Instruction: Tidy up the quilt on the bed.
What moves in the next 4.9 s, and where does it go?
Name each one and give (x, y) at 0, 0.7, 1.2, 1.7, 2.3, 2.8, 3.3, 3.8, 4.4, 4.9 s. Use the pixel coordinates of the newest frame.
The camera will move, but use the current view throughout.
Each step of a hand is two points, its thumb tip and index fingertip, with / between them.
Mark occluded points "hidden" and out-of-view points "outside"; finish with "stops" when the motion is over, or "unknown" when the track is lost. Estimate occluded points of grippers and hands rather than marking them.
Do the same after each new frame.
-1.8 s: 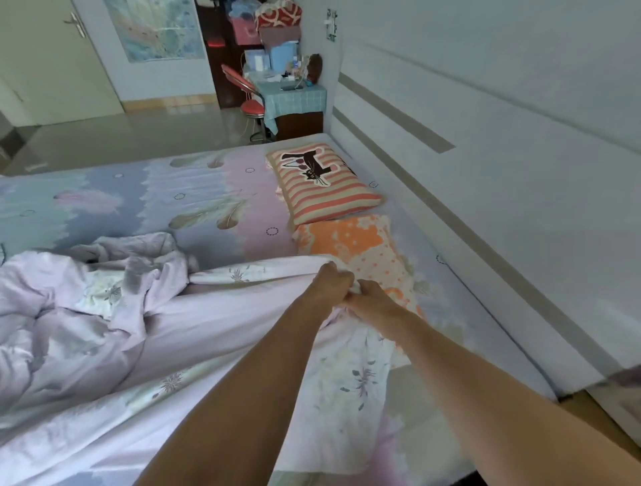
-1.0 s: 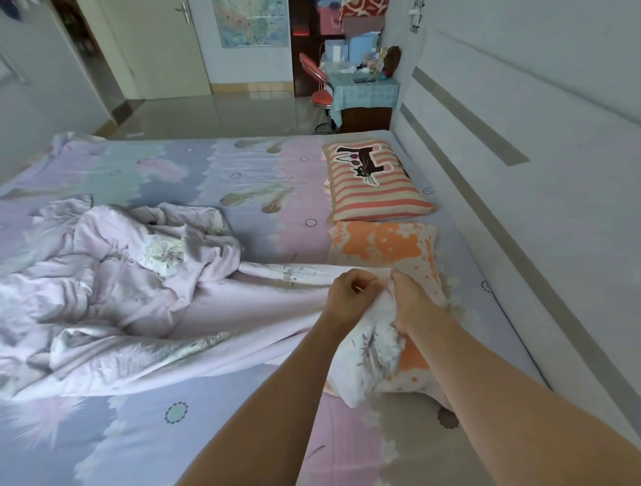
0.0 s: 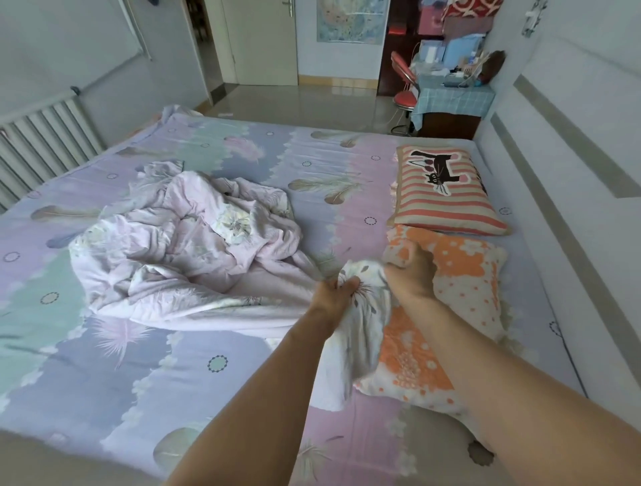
pale pink floral quilt: (215, 263) (187, 274) (203, 275) (186, 277) (186, 286) (142, 272) (96, 262) (56, 252) (23, 245) (35, 243)
left hand: (359, 278)/(359, 291) (290, 333)/(282, 334) (274, 315)/(266, 316) (303, 326)/(305, 322) (189, 319)/(191, 318) (128, 338)/(139, 321) (51, 320)/(55, 317) outside/(9, 271) outside outside
right hand: (390, 266)/(402, 241) (346, 300)/(348, 301) (356, 311)/(356, 313) (277, 306)/(280, 308) (229, 350)/(231, 344) (106, 296)/(127, 313) (74, 312)/(64, 311) (5, 316)/outside (0, 267)/outside outside

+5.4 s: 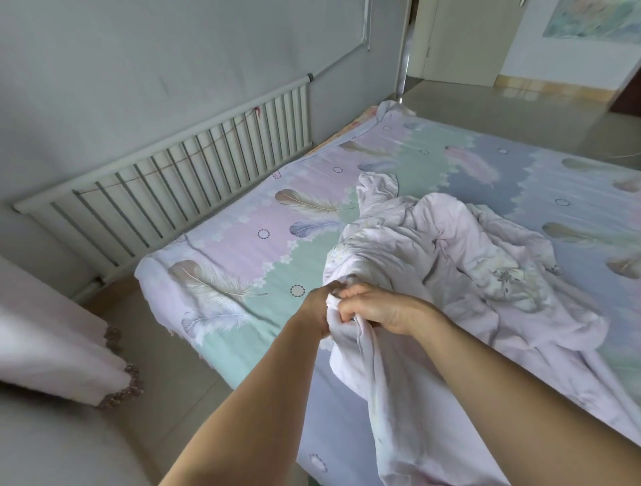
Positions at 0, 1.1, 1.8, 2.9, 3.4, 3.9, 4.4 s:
pale pink floral quilt: (456, 311) (343, 235) (267, 220) (218, 184) (213, 162) (181, 158) (153, 150)
left hand: (341, 290)/(346, 286) (240, 216)/(241, 231) (169, 218)/(194, 219) (137, 181)/(160, 181) (173, 166)/(181, 176) (179, 144)/(181, 150) (114, 153)/(139, 165)
right hand: (342, 318)/(344, 316) (214, 232)/(211, 229) (205, 173)/(223, 199) (190, 180)/(187, 186) (176, 146)/(173, 144) (143, 130)/(138, 138) (160, 160)/(163, 164)

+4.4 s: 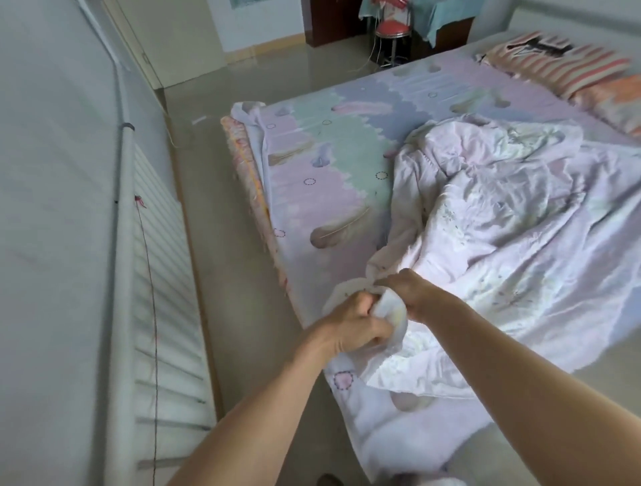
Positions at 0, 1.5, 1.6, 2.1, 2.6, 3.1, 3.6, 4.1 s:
pale pink floral quilt: (501, 235) (415, 180) (417, 179) (403, 156) (381, 141) (340, 114) (315, 108) (303, 93)
left hand: (387, 336)/(379, 321) (297, 267)/(311, 266) unknown
right hand: (373, 289)/(375, 289) (331, 215)/(331, 210) (326, 209)/(323, 206) (316, 190)/(306, 191) (297, 176)/(285, 173) (328, 120)/(329, 130) (285, 118)/(281, 113) (247, 101)/(245, 101)

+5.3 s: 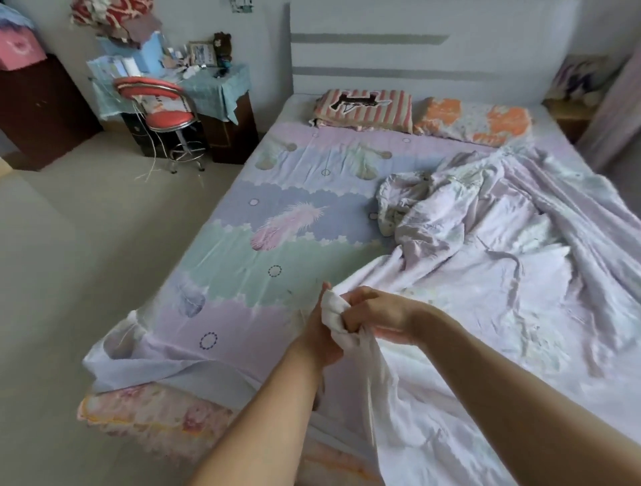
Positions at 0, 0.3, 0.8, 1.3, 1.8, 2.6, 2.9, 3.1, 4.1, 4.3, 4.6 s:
pale pink floral quilt: (511, 276) (466, 291) (431, 324) (366, 355) (305, 383) (174, 306) (151, 261) (162, 254) (35, 232) (24, 229) outside
left hand: (334, 302)/(349, 310) (304, 263)/(316, 264) (323, 307)/(331, 309) (272, 302)/(310, 343) (214, 270)/(198, 277) (127, 271)/(99, 278) (121, 259)/(131, 241) (130, 284)/(158, 268) (7, 220)/(79, 241) (36, 226)/(56, 269) (7, 210)/outside
right hand: (351, 330)/(343, 333) (320, 322)/(317, 316) (328, 275)/(330, 295) (280, 336)/(271, 340) (245, 373)/(248, 363) (163, 304)/(188, 296) (137, 247)/(140, 253) (123, 254)/(139, 254) (40, 262)/(45, 253) (10, 259)/(17, 250) outside

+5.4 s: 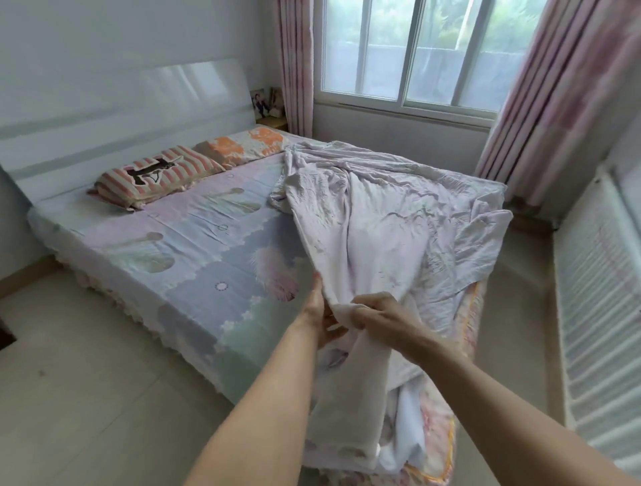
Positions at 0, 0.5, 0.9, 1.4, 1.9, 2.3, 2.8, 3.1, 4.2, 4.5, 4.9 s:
pale pink floral quilt: (386, 235) (325, 223) (292, 228) (280, 213) (255, 189) (241, 176) (238, 172) (205, 163) (149, 157) (127, 146) (146, 149)
left hand: (321, 267)/(350, 300) (269, 281)/(266, 281) (246, 297)/(243, 308) (218, 255)/(224, 253) (185, 249)/(202, 239) (176, 228)/(184, 225) (178, 208)/(179, 204) (144, 188)/(147, 181) (113, 150)/(113, 150) (93, 162)/(88, 162) (103, 174)/(113, 181)
right hand: (348, 313)/(365, 326) (293, 251)/(298, 267) (258, 276)/(255, 280) (208, 287)/(203, 285) (204, 221)/(222, 226) (197, 210)/(192, 206) (167, 222)/(154, 218) (167, 164)/(166, 180) (135, 184)/(129, 179) (116, 150)/(119, 165) (123, 175)/(120, 179)

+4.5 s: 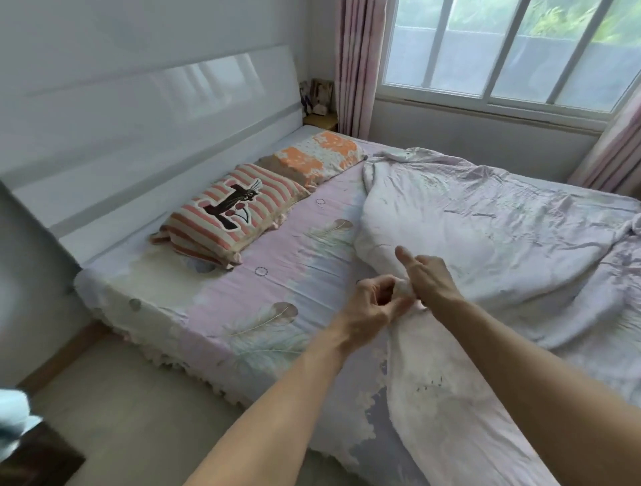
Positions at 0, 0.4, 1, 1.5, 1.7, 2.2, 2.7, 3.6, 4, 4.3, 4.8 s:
pale pink floral quilt: (506, 271) (479, 256) (498, 266) (428, 223) (420, 212) (400, 206) (400, 206) (318, 200) (316, 212) (312, 223) (314, 247)
left hand: (411, 294)/(416, 300) (393, 300)/(393, 304) (374, 268)/(382, 268) (315, 208)/(331, 187) (326, 221)/(347, 217) (303, 235)/(314, 240) (326, 199)/(321, 197) (247, 208)/(257, 218) (244, 218)/(250, 224) (208, 229)/(203, 228) (208, 241)/(213, 234)
right hand: (395, 249)/(403, 276) (377, 282)/(377, 288) (390, 274)/(381, 274) (357, 232)/(349, 235) (353, 197)/(348, 219) (342, 220)/(331, 213) (335, 221)/(333, 211) (261, 196)/(259, 202) (224, 213)/(220, 230) (224, 246)/(232, 259) (230, 306)/(230, 307)

